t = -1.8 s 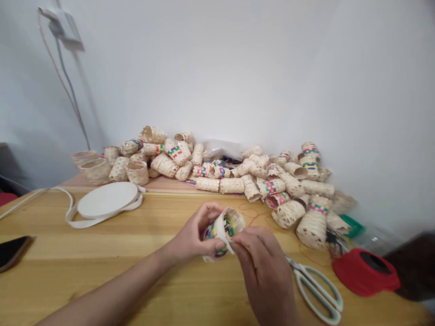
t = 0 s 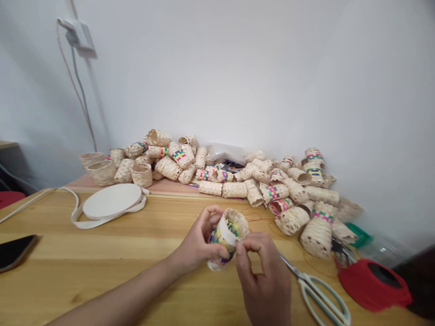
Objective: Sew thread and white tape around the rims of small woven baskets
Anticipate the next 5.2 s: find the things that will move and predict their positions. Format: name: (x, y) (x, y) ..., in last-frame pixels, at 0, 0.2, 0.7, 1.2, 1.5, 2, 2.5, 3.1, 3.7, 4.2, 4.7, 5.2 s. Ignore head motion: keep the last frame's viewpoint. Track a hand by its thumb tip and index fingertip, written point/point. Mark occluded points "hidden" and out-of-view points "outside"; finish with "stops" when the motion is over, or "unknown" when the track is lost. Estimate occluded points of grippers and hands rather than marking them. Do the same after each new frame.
small woven basket with colored bands and white tape rim: (227, 238) (227, 239) (227, 239) (225, 236) (226, 235) (224, 233) (205, 239) (203, 241) (198, 240) (198, 248) stops
left hand: (230, 256)/(224, 215) (235, 259)/(225, 215) (233, 258)/(226, 215) (234, 254)/(223, 213) (234, 255)/(223, 215) (222, 230)/(226, 213) (207, 252)/(208, 252) (207, 252)/(207, 259) (204, 244)/(191, 263) (204, 257)/(201, 261) (204, 260)/(206, 251) (210, 263)/(216, 227)
right hand: (243, 244)/(240, 253) (243, 246)/(242, 256) (241, 253)/(237, 261) (240, 246)/(239, 256) (242, 243)/(242, 240) (235, 233)/(233, 243) (212, 242)/(212, 250) (210, 247)/(212, 250) (207, 250)/(206, 257) (208, 251)/(208, 258) (208, 251)/(208, 258) (209, 253)/(211, 260)

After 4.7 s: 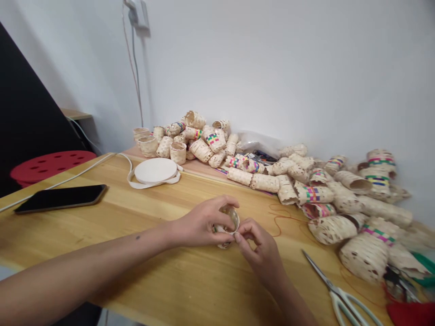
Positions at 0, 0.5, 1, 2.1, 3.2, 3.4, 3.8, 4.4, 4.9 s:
small woven basket with colored bands and white tape rim: (229, 225) (227, 227) (226, 227) (223, 232) (227, 215) (225, 203) (219, 193) (224, 206) (224, 197)
needle with red thread: (280, 218) (280, 218) (280, 218) (280, 218) (280, 218) (280, 217) (280, 213) (276, 216) (272, 210)
left hand: (235, 240)/(236, 233) (239, 244)/(248, 214) (233, 240)/(246, 217) (229, 245)/(246, 215) (228, 213)/(228, 215) (223, 205)/(225, 207) (217, 196)/(216, 197) (222, 201)/(220, 206) (223, 211)/(227, 211)
right hand: (237, 233)/(237, 240) (239, 235)/(240, 242) (240, 238)/(241, 244) (237, 235)/(233, 231) (231, 212)/(230, 216) (237, 203)/(232, 199) (269, 236)/(268, 237) (238, 211)/(231, 205) (237, 220)/(233, 224)

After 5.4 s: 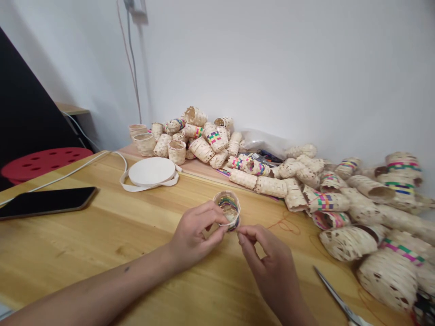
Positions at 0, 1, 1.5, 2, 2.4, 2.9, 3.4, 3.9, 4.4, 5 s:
small woven basket with colored bands and white tape rim: (227, 211) (227, 209) (226, 208) (232, 220) (238, 238) (224, 261) (224, 266) (224, 270) (217, 268) (194, 235)
needle with red thread: (280, 224) (277, 224) (285, 226) (289, 233) (277, 258) (266, 248) (244, 271) (258, 273) (260, 237) (258, 212)
left hand: (227, 226)/(230, 228) (228, 232)/(231, 232) (228, 233)/(231, 232) (237, 253)/(231, 251) (234, 259)/(234, 265) (225, 257)/(223, 259) (221, 257)/(221, 256) (217, 256)/(217, 254) (211, 250)/(214, 249) (180, 208)/(185, 206)
right hand: (244, 234)/(236, 237) (240, 231)/(236, 232) (243, 232)/(237, 221) (243, 233)/(239, 240) (316, 188)/(309, 199) outside/(434, 202) (240, 257)/(235, 247) (244, 224)/(249, 236) (287, 210)/(289, 216) (315, 212)/(313, 211)

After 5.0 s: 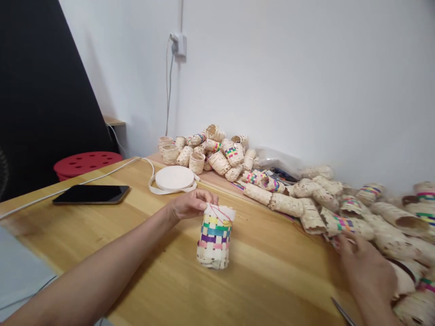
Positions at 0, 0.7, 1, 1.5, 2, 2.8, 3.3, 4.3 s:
small woven basket with colored bands and white tape rim: (215, 236) (225, 265) (225, 265) (232, 251) (245, 224) (241, 218) (246, 226) (249, 231)
needle with red thread: (272, 228) (274, 236) (293, 234) (279, 224) (279, 233) (278, 239) (269, 250) (286, 231)
left hand: (206, 210)/(208, 210) (221, 236)/(222, 236) (222, 239)/(224, 236) (232, 239)/(230, 239) (241, 238)/(244, 244) (241, 232)/(239, 237) (243, 240)/(244, 245) (248, 249)/(240, 257)
right hand: (334, 235)/(332, 234) (288, 226)/(286, 236) (331, 229)/(333, 239) (297, 224)/(302, 215) (262, 247)/(257, 239) (234, 282)/(238, 304) (277, 240)/(268, 236) (263, 248)/(253, 252)

